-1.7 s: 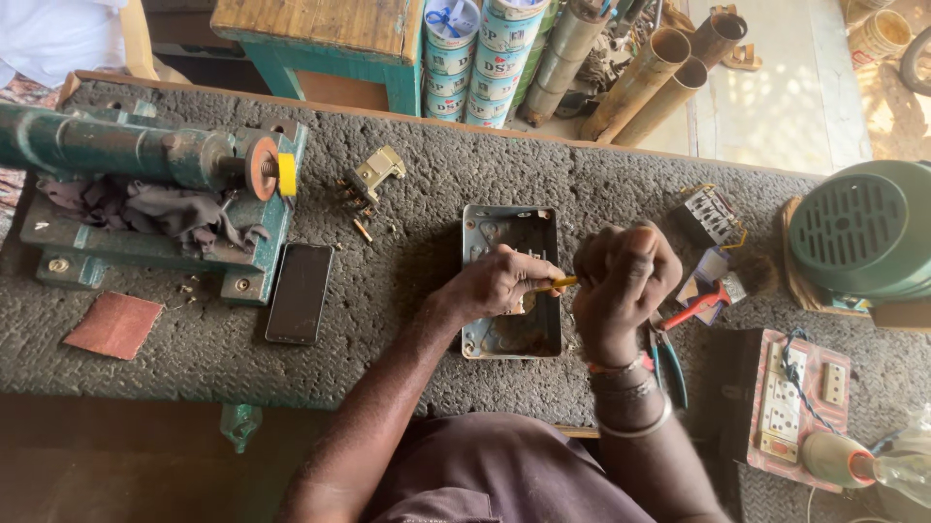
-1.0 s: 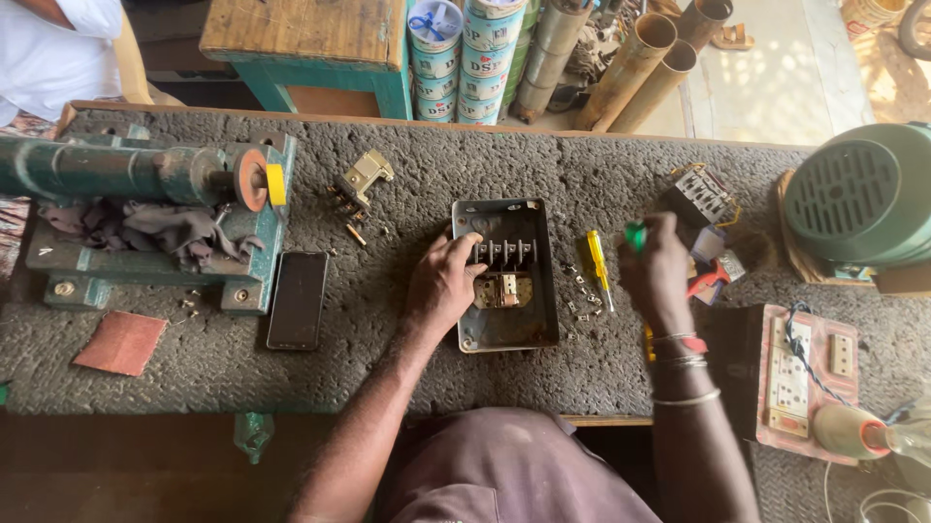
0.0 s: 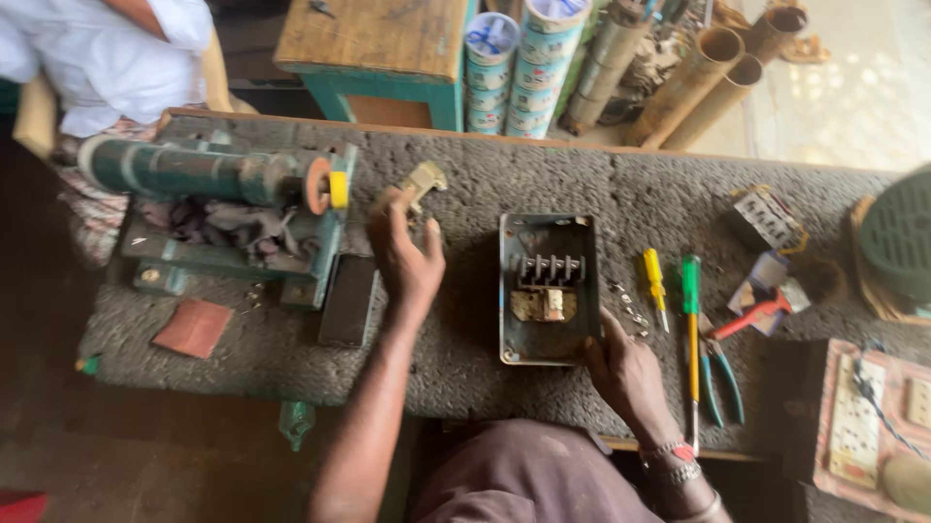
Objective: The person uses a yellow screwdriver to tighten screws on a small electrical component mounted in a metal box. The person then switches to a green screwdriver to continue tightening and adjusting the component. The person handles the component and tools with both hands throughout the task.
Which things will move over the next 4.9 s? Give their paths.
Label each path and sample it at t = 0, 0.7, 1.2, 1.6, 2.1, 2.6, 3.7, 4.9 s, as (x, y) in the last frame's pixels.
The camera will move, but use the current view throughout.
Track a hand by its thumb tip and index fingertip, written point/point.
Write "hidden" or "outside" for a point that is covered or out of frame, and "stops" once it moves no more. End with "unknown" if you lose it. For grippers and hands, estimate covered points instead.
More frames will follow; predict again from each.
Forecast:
small metal terminal clip with screw: hidden hidden hidden hidden hidden hidden (647, 319) (570, 336)
left hand: (433, 223)/(409, 196) (501, 296)/(506, 256) (503, 329)/(497, 284) (514, 311)/(472, 267) (522, 299)/(479, 232) (522, 299)/(475, 232) (523, 297)/(474, 232) (568, 342)/(575, 316)
right hand: (592, 342)/(600, 304) (594, 337)/(596, 295) (596, 330)/(589, 295) (656, 313)/(657, 296) (574, 288)/(557, 251) (588, 288)/(572, 261) (645, 322)/(651, 308) (579, 333)/(565, 328)

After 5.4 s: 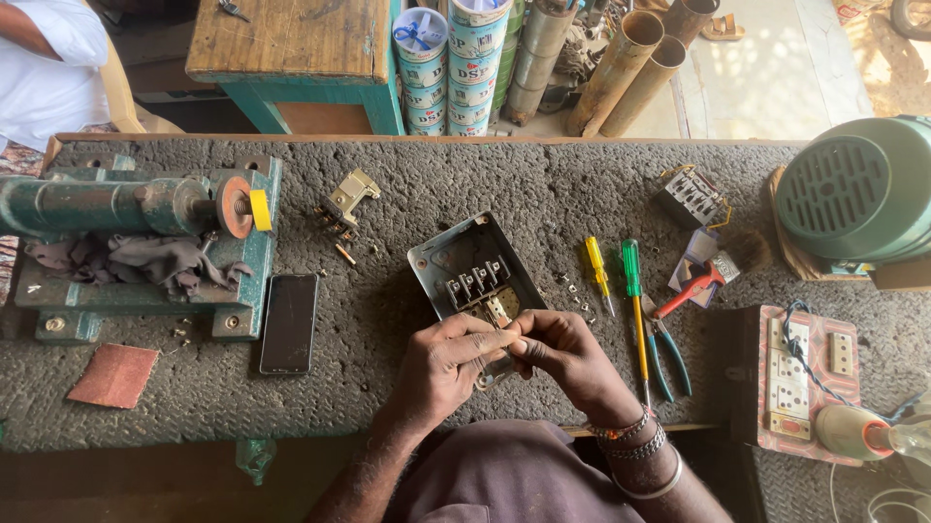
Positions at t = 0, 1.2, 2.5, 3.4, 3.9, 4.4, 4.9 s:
small metal terminal clip with screw: (511, 337) (498, 343) (497, 271) stops
left hand: (503, 353)/(515, 331) (493, 351)/(493, 334) (493, 275)/(497, 266) (487, 275)/(494, 256) stops
right hand: (516, 343)/(510, 345) (508, 354)/(504, 341) (502, 280)/(506, 267) (498, 279)/(504, 266) stops

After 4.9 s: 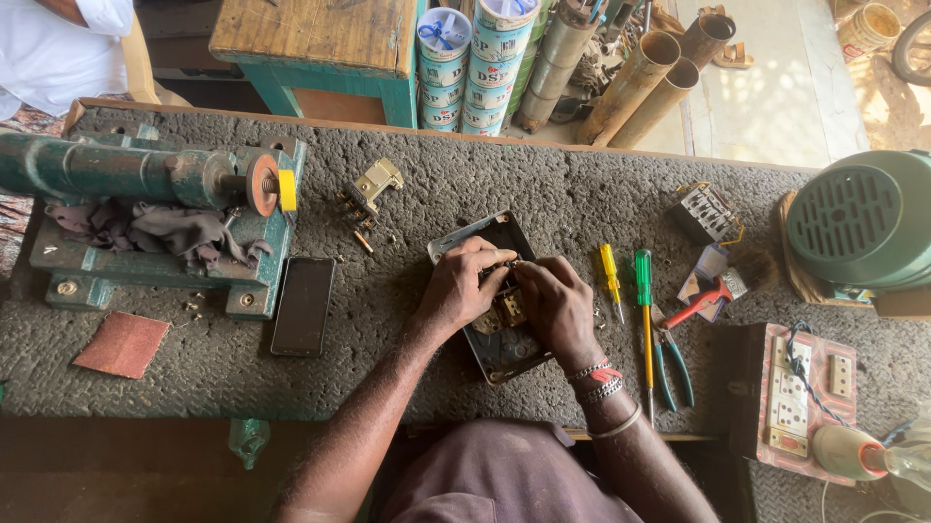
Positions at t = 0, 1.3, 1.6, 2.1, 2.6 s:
left hand: (505, 272)/(511, 255) (500, 262)/(505, 222) stops

